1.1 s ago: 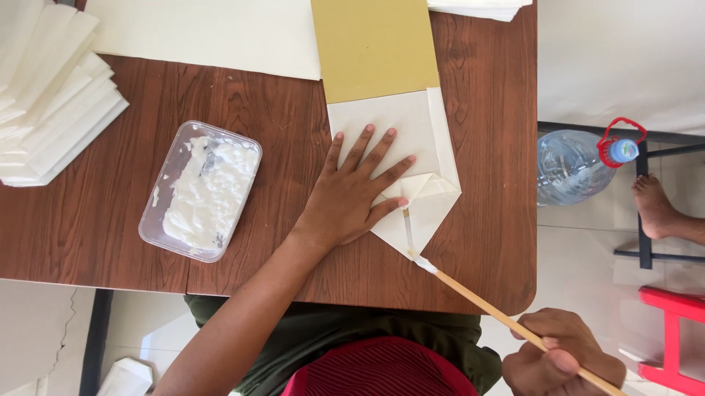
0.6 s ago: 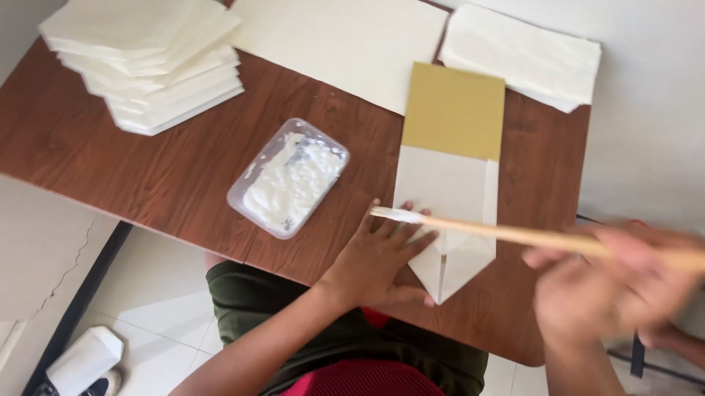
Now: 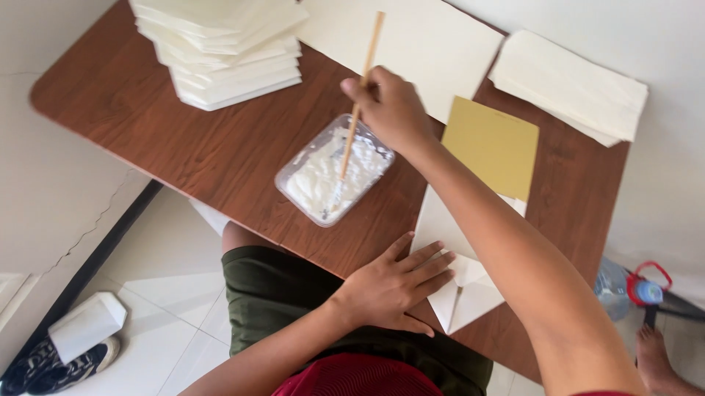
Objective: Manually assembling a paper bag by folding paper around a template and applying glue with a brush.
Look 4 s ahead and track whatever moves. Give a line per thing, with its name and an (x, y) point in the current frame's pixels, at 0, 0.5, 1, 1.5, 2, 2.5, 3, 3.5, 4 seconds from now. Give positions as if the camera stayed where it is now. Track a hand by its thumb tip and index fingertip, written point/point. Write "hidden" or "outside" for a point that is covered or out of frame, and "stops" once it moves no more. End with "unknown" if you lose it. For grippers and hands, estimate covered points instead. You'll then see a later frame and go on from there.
yellow cardboard template: (490, 152) (490, 160) (495, 167) (496, 170) (497, 168) stops
left hand: (435, 336)/(450, 269) (433, 313)/(443, 292) (430, 311)/(431, 314) (432, 319)/(437, 312) (431, 319)/(432, 317) (442, 314)/(437, 309) (443, 302)/(435, 301) (449, 297)/(439, 297) (451, 291)/(437, 291)
right hand: (346, 83)/(360, 100) (484, 297)/(490, 280) (472, 330)/(474, 328) (474, 332)/(476, 331) (474, 330)/(474, 332) (476, 327)/(477, 325) (473, 314)/(473, 319) (469, 307)/(474, 318) (462, 301)/(473, 315)

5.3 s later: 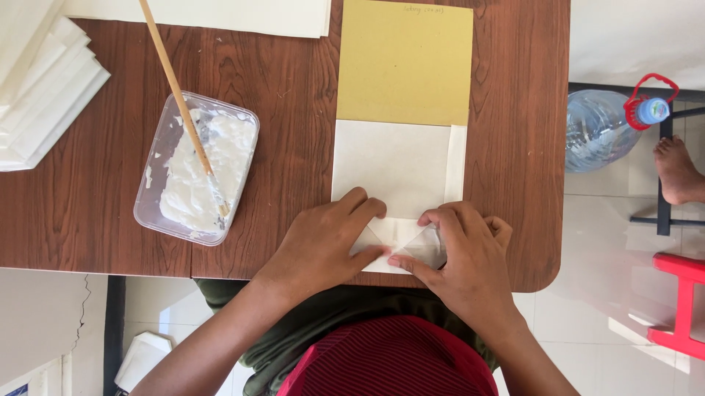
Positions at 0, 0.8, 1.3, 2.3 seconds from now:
white paper bag: (397, 196) (400, 196) (409, 243) (469, 236)
yellow cardboard template: (404, 66) (408, 63) (404, 114) (548, 15)
left hand: (383, 248)/(378, 218) (380, 283)/(379, 254) (382, 321)/(396, 315) (401, 44)/outside
right hand: (389, 260)/(423, 227) (404, 286)/(412, 269) (413, 315)/(395, 331) (484, 334)/(475, 348)

